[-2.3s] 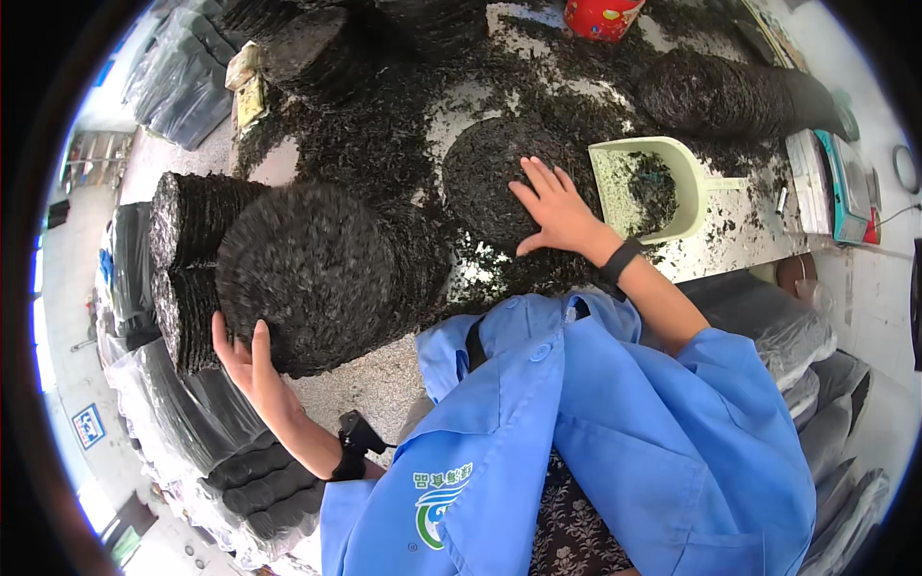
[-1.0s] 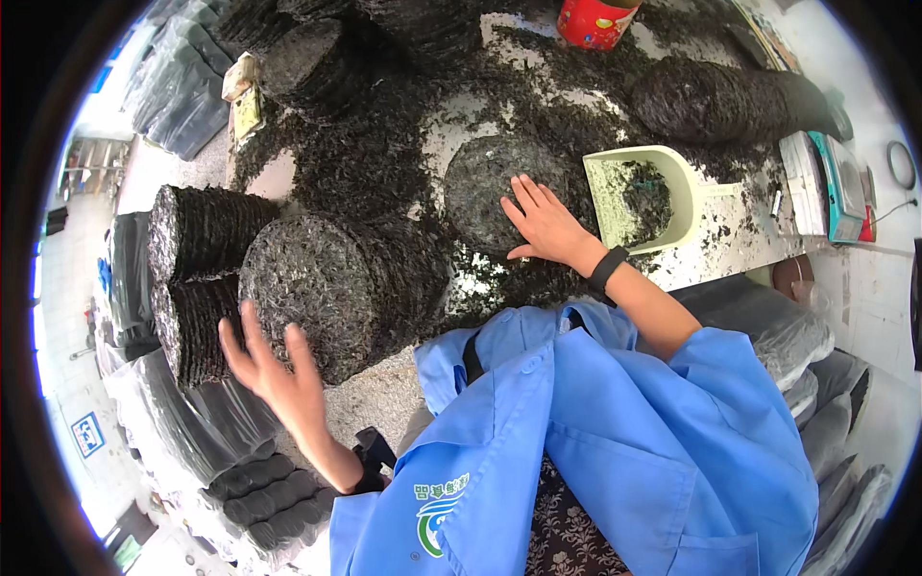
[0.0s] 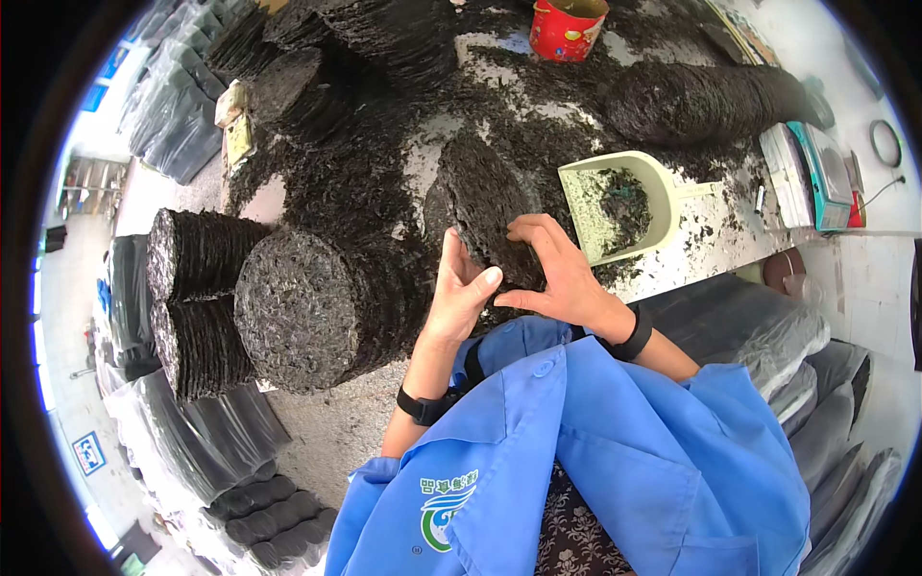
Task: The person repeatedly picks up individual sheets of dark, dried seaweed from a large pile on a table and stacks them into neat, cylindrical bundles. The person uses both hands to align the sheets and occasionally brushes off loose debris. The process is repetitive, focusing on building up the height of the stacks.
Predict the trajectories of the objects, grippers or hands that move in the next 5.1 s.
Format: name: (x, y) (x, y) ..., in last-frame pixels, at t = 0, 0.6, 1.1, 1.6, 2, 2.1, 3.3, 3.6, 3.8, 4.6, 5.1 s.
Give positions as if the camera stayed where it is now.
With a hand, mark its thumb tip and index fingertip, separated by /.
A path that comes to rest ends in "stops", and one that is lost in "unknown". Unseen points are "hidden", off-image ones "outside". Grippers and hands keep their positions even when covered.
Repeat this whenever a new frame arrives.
tall stack of seaweed discs: (329, 307) (329, 307) (329, 307) (325, 306) (331, 344) (331, 346) (362, 312) (387, 310) (366, 304) (341, 293) (236, 251)
short stack of seaweed discs: (444, 219) hidden hidden (481, 172) (475, 162) stops
round dried seaweed sheet: (473, 209) (481, 196) (477, 228) hidden hidden hidden hidden hidden hidden hidden hidden
round dried seaweed sheet: (493, 206) (651, 146) (486, 222) (481, 168) hidden hidden hidden hidden hidden hidden hidden
left hand: (495, 264)/(470, 218) (433, 253)/(436, 221) (450, 265)/(431, 241) (333, 366)/(296, 329) (267, 417)/(258, 403) (265, 419)/(260, 404) (267, 361)/(286, 344) (292, 341)/(316, 337) (271, 350)/(298, 339) (309, 348)/(315, 334) (335, 306)/(340, 300)
right hand: (501, 295)/(516, 234) (701, 172)/(681, 158) (563, 191)/(557, 186) (468, 230)/(456, 196) (414, 243)/(413, 260) (413, 245)/(410, 263) (491, 225)/(474, 228) (485, 236)/(486, 239) (490, 214)/(476, 220) (392, 230)/(402, 210) (219, 307)/(205, 272)

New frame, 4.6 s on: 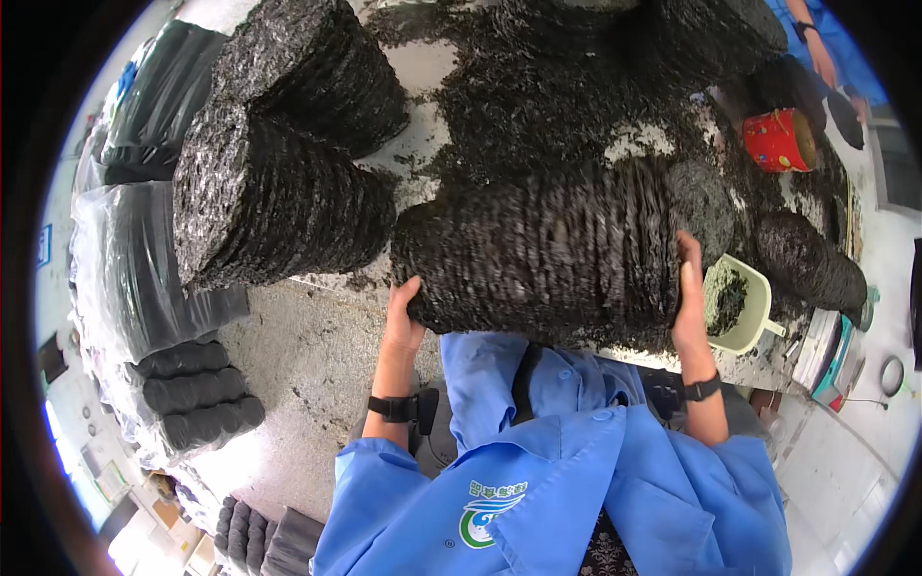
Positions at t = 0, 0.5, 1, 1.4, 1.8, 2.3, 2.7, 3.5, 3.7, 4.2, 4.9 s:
tall stack of seaweed discs: (540, 256) (380, 98) (394, 130) stops
short stack of seaweed discs: (700, 209) (700, 209) (700, 209) (694, 216) (679, 260) stops
round dried seaweed sheet: hidden hidden hidden hidden (674, 254) (756, 250) (783, 286) hidden hidden hidden hidden
round dried seaweed sheet: hidden hidden hidden hidden hidden (705, 262) (746, 269) (629, 283) (549, 265) (738, 352) (738, 352)
round dried seaweed sheet: hidden hidden hidden hidden hidden hidden hidden hidden hidden (763, 285) (692, 274)
left hand: (414, 275)/(415, 255) (439, 229)/(440, 223) (430, 437)/(438, 407) (560, 300)/(575, 264) (632, 266)/(614, 244) (634, 265)/(613, 222) (664, 252)/(642, 226) (559, 282)/(527, 245) (492, 275)/(453, 258) (697, 288)/(674, 252) (616, 287)/(618, 256)
right hand: (680, 262)/(665, 231) (384, 180)/(386, 107) (535, 244)/(557, 202) (657, 254)/(681, 222) (666, 311)/(672, 277) (773, 285)/(767, 271) (794, 317)/(799, 304) (671, 293)/(680, 264) (645, 297)/(663, 260) (719, 318)/(738, 290) (784, 315)/(780, 300)

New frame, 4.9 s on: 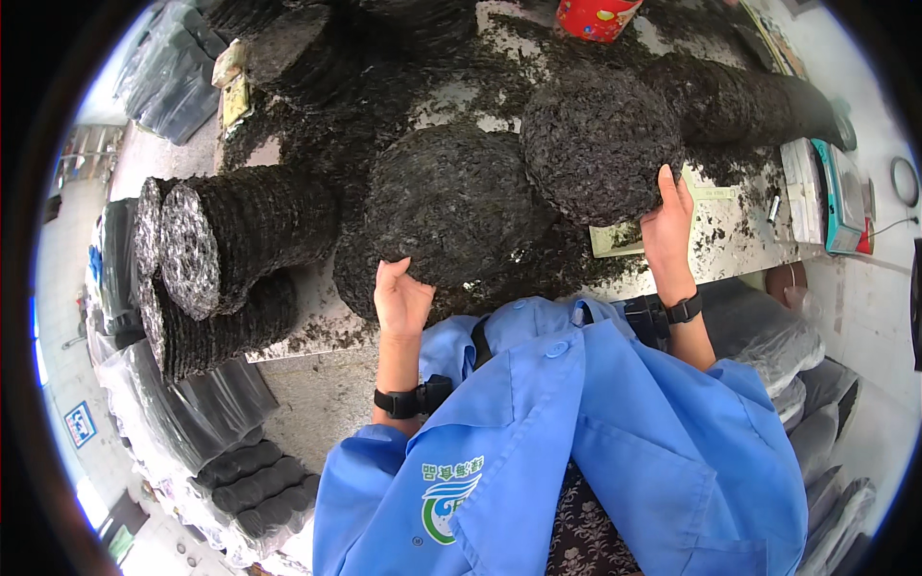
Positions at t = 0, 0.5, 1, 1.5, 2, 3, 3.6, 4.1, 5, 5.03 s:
round dried seaweed sheet: (452, 204) (528, 182) (493, 205) (496, 209) (380, 252) (370, 276) stops
round dried seaweed sheet: (601, 144) (537, 185) (492, 204) (493, 208) (379, 252) hidden hidden hidden hidden hidden
round dried seaweed sheet: hidden hidden hidden hidden hidden (465, 183) (433, 212) (447, 194) (491, 211) (496, 216)
round dried seaweed sheet: hidden hidden hidden hidden hidden (483, 180) (586, 133) (488, 149) (501, 203) (506, 209)
left hand: (405, 260)/(402, 230) (481, 258)/(523, 224) (410, 220)/(447, 196) (457, 248)/(454, 219) (348, 283)/(356, 266) (460, 216)/(464, 190) (383, 279)/(396, 226) (442, 265)/(435, 213) (485, 250)/(478, 211) (485, 255)/(480, 214)
right hand: (665, 169)/(655, 155) (605, 187)/(586, 175) (542, 268)/(520, 247) (519, 228)/(523, 226) (638, 192)/(640, 188) (503, 265)/(505, 206) (642, 158)/(650, 139) (525, 236)/(515, 195) (503, 251)/(491, 223) (502, 238)/(491, 214)

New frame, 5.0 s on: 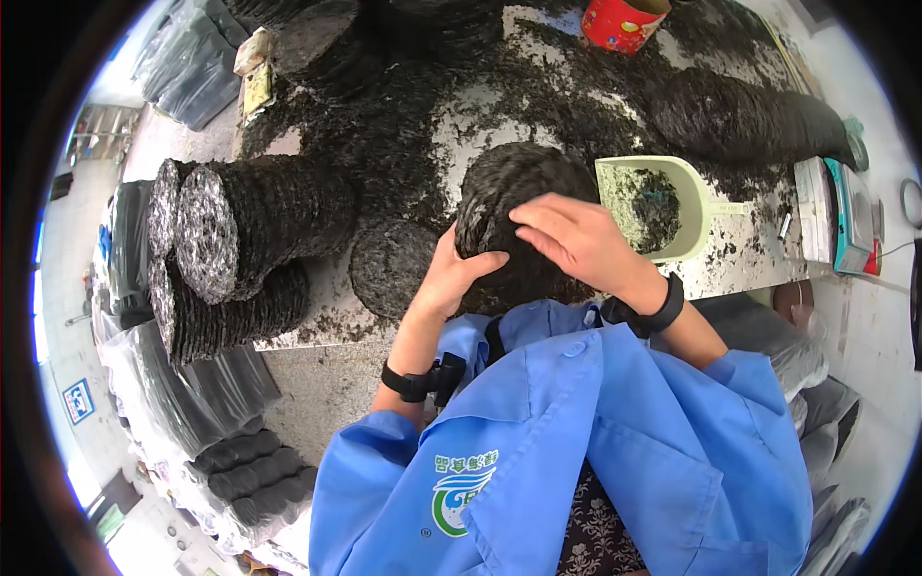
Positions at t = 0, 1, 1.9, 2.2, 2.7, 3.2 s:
round dried seaweed sheet: (519, 219) (592, 237) (548, 165) (502, 189) (486, 184) (487, 181)
round dried seaweed sheet: (529, 213) (598, 238) (566, 172) (626, 121) (520, 168) (636, 141)
left hand: (505, 256)/(502, 217) (585, 221)/(589, 210) (535, 222)/(507, 163) (460, 238)/(467, 200) (508, 248)/(465, 186) (435, 234)/(432, 192)
right hand: (525, 241)/(515, 217) (634, 181)/(627, 178) (540, 250)/(572, 183) (643, 179)/(647, 171) (520, 271)/(525, 199) (681, 179)/(687, 156)

